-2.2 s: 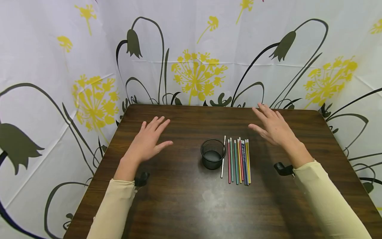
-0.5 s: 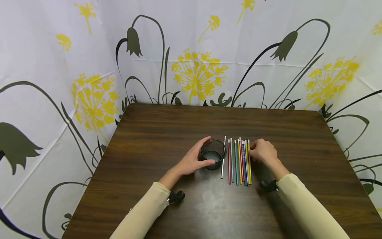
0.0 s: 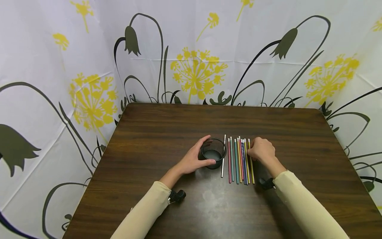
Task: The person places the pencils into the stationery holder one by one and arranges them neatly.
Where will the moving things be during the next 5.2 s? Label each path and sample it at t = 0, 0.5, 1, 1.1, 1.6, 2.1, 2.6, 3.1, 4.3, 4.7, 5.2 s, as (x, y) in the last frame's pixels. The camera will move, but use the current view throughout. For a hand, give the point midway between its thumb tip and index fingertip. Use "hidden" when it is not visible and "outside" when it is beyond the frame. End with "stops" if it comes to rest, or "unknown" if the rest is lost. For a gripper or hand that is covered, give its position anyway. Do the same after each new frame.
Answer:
yellow pencil: (251, 161) (256, 155) (246, 130) (241, 129) (220, 141) (217, 147) (216, 147) (214, 144) (214, 141) stops
right hand: (243, 150) (246, 142) (239, 119) (235, 119) (213, 137) (209, 145) (208, 144) (207, 141) (207, 135) (209, 133) (235, 136)

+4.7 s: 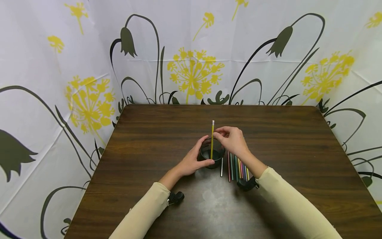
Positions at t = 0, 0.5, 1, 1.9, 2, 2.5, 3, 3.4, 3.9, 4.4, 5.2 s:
yellow pencil: (247, 169) (247, 169) (247, 169) (251, 160) (251, 158) (239, 133) (221, 137) (219, 143) (218, 145) (217, 143) (216, 141)
right hand: (207, 133) (234, 135) (237, 147) (240, 147) (241, 144) (231, 119) (216, 127) (212, 135) (211, 139) (209, 136) (208, 133)

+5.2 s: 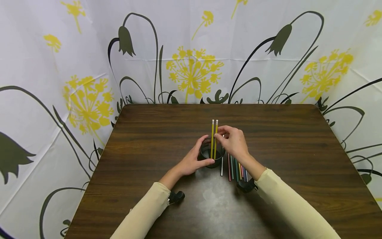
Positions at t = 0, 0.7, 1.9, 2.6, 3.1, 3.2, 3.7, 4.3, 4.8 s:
dark blue patterned pencil: (246, 173) (246, 173) (246, 173) (251, 162) (252, 162) (253, 161) (256, 134) (229, 138) (222, 143)
right hand: (208, 133) (208, 132) (236, 145) (237, 147) (238, 148) (238, 147) (236, 122) (214, 128) (206, 138)

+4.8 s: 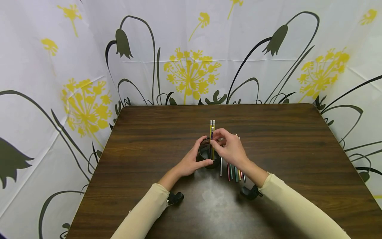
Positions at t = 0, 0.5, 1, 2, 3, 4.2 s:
right hand: (204, 139) (203, 140) (202, 139) (202, 135) (202, 134) (233, 145)

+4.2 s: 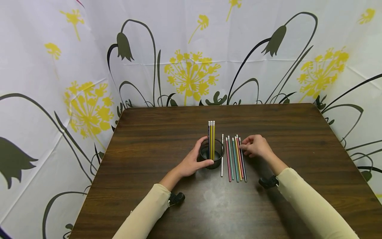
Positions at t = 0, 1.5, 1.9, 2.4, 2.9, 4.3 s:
dark blue patterned pencil: (243, 160) (248, 153) (240, 136) (228, 130) (219, 139) (217, 143)
right hand: (233, 145) (238, 140) (234, 125) (223, 120) (212, 133) (210, 137)

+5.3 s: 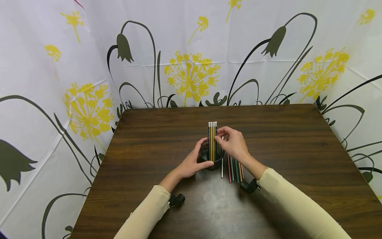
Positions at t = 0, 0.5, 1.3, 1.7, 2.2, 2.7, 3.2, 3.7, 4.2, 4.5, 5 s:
red pencil: (242, 171) (242, 171) (242, 171) (242, 171) (241, 160) (243, 159) (243, 155) (238, 134) (225, 132) (218, 138) (211, 145)
right hand: (208, 135) (211, 133) (231, 144) (232, 147) (234, 147) (234, 148) (235, 142) (231, 121) (217, 123) (208, 132) (202, 141)

